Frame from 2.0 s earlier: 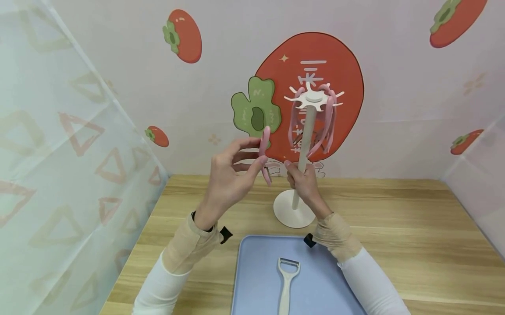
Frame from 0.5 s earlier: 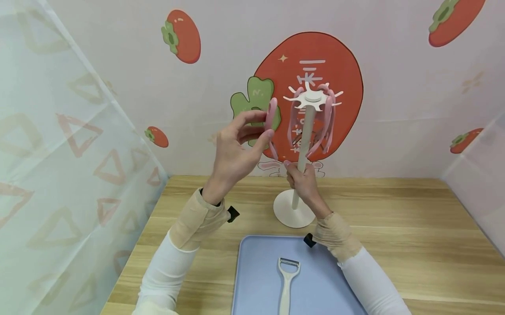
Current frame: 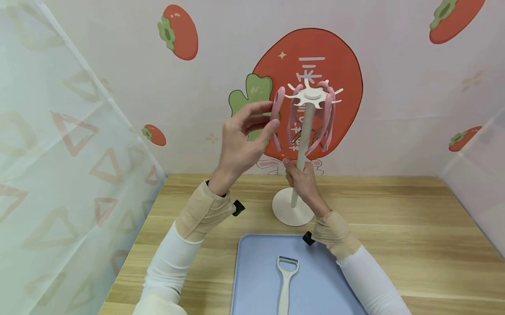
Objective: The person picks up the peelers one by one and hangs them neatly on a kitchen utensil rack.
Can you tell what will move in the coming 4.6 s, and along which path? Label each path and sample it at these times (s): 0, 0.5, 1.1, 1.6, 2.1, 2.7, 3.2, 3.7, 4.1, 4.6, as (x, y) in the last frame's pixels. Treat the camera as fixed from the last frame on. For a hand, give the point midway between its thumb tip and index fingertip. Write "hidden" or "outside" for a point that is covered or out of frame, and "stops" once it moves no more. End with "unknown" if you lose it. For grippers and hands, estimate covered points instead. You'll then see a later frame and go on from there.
pink peeler: (275, 116) (278, 115) (284, 114) stops
left hand: (272, 113) (275, 112) (281, 113) (284, 113) (285, 114) (283, 117) (280, 123) (284, 150) (279, 168) (278, 193)

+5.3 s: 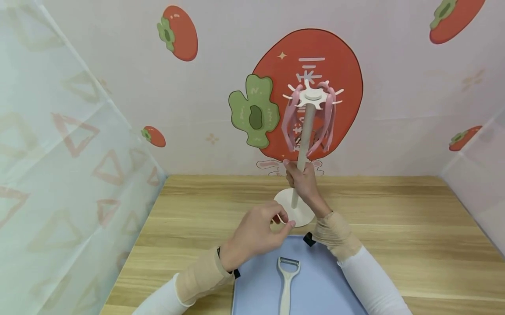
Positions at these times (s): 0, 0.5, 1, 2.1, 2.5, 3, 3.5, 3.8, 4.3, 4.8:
white peeler: (287, 282) (287, 282) (287, 282) (286, 281) (282, 279) (280, 274) (282, 267) (282, 261) (281, 248) (283, 224)
left hand: (286, 227) (286, 253) (279, 282) (280, 289) (276, 285) (275, 283) (277, 275) (276, 269) (277, 256) (281, 230)

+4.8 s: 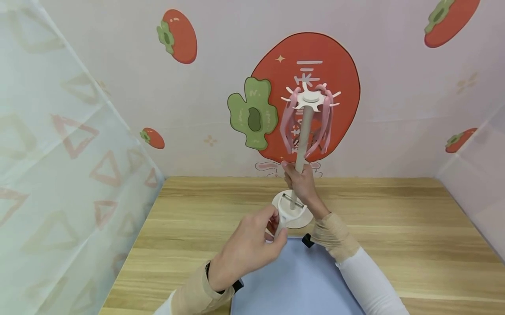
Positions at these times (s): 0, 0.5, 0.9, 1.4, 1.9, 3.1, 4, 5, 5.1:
white peeler: (282, 225) (288, 200) (287, 187) (288, 166) (285, 150) (288, 131) (290, 129) stops
left hand: (280, 231) (288, 206) (285, 193) (288, 170) (287, 153) (286, 132) (290, 131) (290, 135) (290, 135)
right hand: (285, 173) (285, 173) (279, 160) (283, 170) stops

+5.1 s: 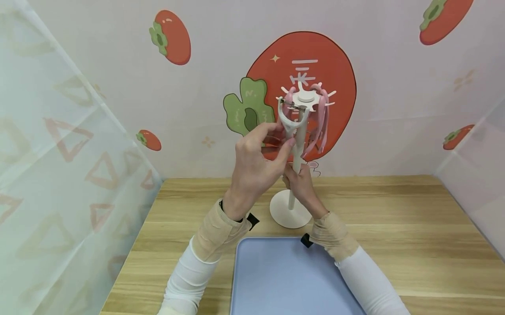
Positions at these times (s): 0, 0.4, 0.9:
left hand: (285, 136) (282, 140) (272, 161)

